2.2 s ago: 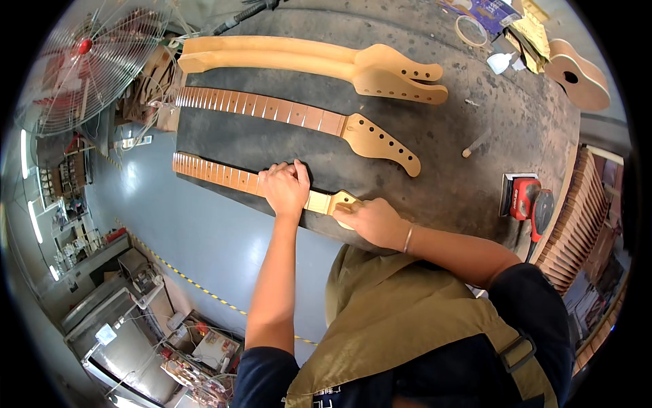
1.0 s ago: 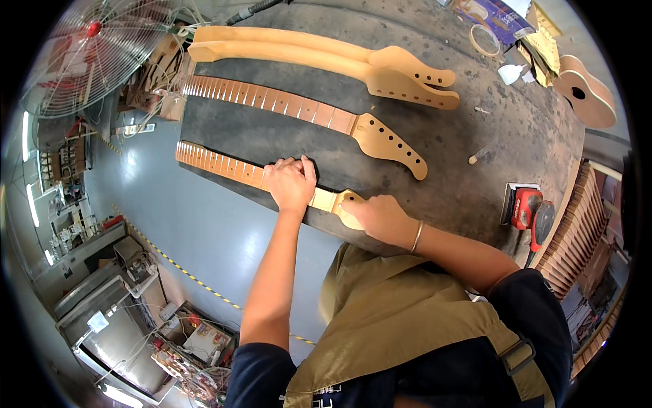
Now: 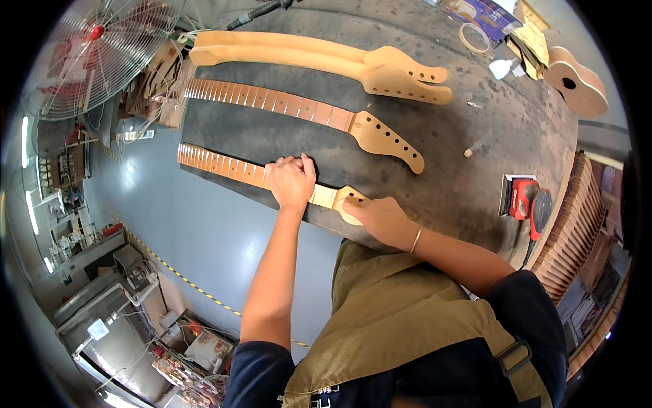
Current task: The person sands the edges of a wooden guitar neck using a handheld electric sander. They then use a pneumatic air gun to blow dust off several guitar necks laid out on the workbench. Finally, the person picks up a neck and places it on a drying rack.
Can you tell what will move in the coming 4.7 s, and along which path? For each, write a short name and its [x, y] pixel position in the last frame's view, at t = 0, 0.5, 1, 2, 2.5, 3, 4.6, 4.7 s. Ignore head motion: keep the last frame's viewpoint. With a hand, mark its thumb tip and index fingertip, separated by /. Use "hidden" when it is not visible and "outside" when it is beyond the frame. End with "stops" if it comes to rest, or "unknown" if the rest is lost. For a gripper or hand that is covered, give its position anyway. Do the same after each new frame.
guitar neck with orange-brown fretboard: [277, 182] [276, 180] [276, 180] [276, 179] [277, 180] [283, 181] [294, 121] [294, 121]
small flat metal file: [351, 202] [356, 202] [347, 203] [350, 202] hidden hidden [416, 233] [422, 234]
left hand: [304, 155]/[301, 172] [303, 155]/[301, 170] [304, 154]/[302, 169] [302, 156]/[300, 171] [303, 155]/[299, 171] [308, 157]/[306, 170] [290, 63]/[305, 57] [288, 68]/[302, 61]
right hand: [361, 219]/[350, 210] [367, 218]/[354, 203] [354, 217]/[347, 210] [360, 218]/[355, 214] [375, 220]/[363, 209] [344, 211]/[340, 210] [414, 239]/[419, 226] [419, 241]/[425, 228]

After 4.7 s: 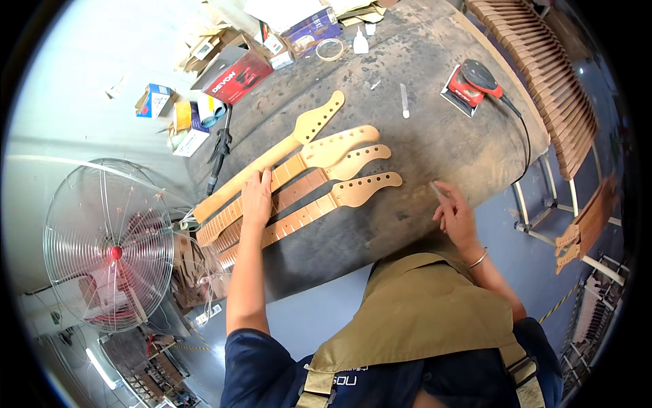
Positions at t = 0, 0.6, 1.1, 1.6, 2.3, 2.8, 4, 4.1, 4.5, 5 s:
pale maple guitar neck: [283, 173] [330, 255] [329, 252] [323, 248] [325, 249] stops
small flat metal file: [438, 192] [395, 229] [384, 232] [386, 226] [392, 225] [394, 228] [387, 229] stops
left hand: [265, 186]/[268, 175] [338, 256]/[336, 245] [329, 227]/[333, 236] stops
right hand: [441, 198]/[435, 186] [401, 230]/[394, 228] [400, 232]/[383, 234] [400, 222]/[384, 228] [409, 220]/[388, 225] [410, 226]/[390, 227] [395, 229]/[386, 225] [387, 229]/[387, 228] stops

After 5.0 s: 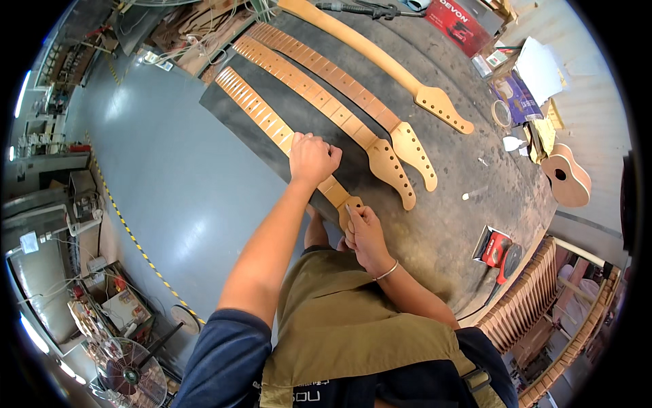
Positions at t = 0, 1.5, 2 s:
right hand: [350, 205]/[353, 213] [359, 229]/[350, 207] [358, 229]/[351, 208]

